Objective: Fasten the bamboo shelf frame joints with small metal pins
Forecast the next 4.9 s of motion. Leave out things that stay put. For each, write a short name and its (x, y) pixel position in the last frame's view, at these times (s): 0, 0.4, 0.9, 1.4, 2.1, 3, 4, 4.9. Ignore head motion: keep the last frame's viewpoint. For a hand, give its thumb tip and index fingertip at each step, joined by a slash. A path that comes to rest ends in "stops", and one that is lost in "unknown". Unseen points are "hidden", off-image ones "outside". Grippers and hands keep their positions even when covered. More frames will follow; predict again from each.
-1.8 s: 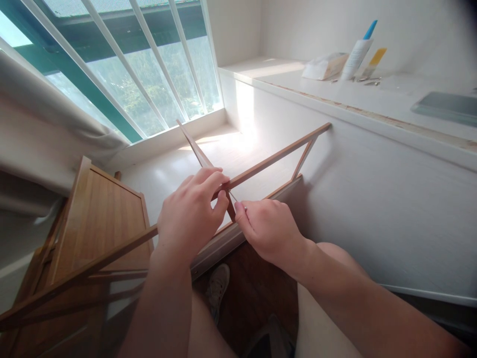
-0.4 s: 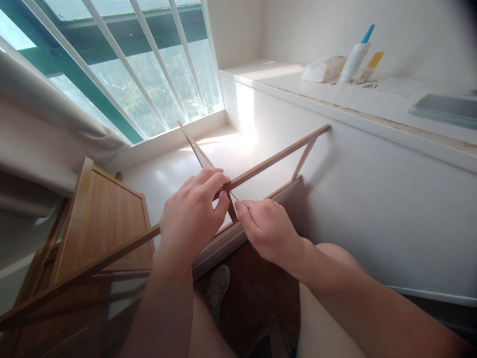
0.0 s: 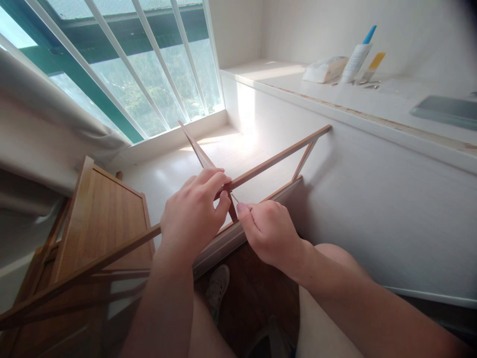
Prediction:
right hand: (240, 207)/(246, 228) (241, 205)/(245, 222) (240, 207)/(246, 221) (240, 208)/(245, 221) (243, 205)/(248, 216) (236, 204)/(242, 223) (242, 208)/(249, 226) (243, 210)/(250, 230)

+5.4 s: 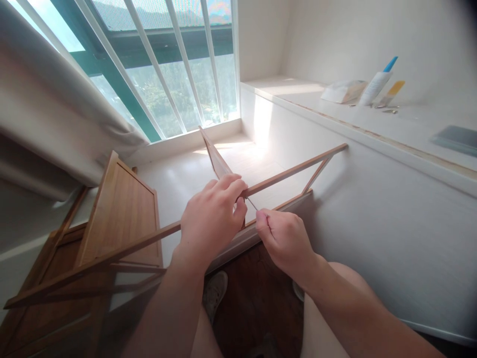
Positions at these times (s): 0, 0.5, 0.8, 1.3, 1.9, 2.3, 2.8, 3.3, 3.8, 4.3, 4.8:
right hand: (259, 215)/(268, 235) (257, 216)/(264, 233) (259, 215)/(266, 232) (258, 216)/(265, 233) (256, 213)/(261, 241) (257, 215)/(263, 245) (256, 217)/(263, 238) (257, 216)/(266, 234) (255, 212)/(264, 240) (256, 211)/(266, 238) (256, 216)/(266, 245)

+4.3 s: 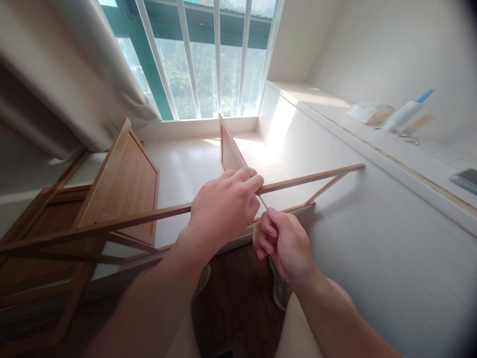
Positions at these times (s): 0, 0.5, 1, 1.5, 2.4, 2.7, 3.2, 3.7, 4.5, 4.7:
right hand: (269, 209)/(275, 238) (268, 214)/(272, 245) (266, 213)/(271, 238) (267, 214)/(271, 233) (266, 211)/(267, 232) (267, 209)/(269, 237) (267, 207)/(272, 235) (267, 212)/(271, 239) (267, 212)/(268, 231) (266, 212)/(266, 231)

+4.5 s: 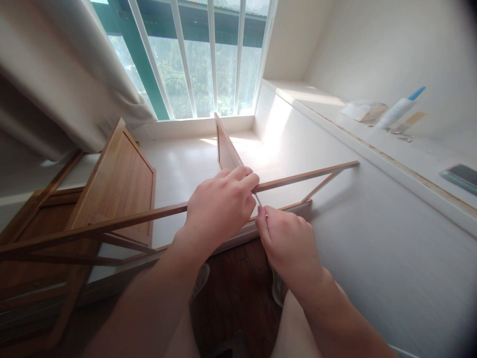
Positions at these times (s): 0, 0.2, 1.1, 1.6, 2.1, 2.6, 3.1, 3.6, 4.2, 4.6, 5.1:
right hand: (263, 211)/(265, 229) (262, 211)/(263, 229) (261, 204)/(268, 234) (262, 207)/(267, 237) (261, 209)/(266, 239) (263, 211)/(265, 241) (260, 212)/(266, 234) stops

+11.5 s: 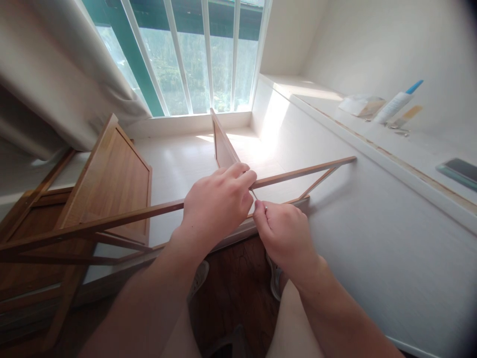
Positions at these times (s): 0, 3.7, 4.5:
left hand: (246, 192)/(251, 187) outside/(150, 333) outside/(145, 329)

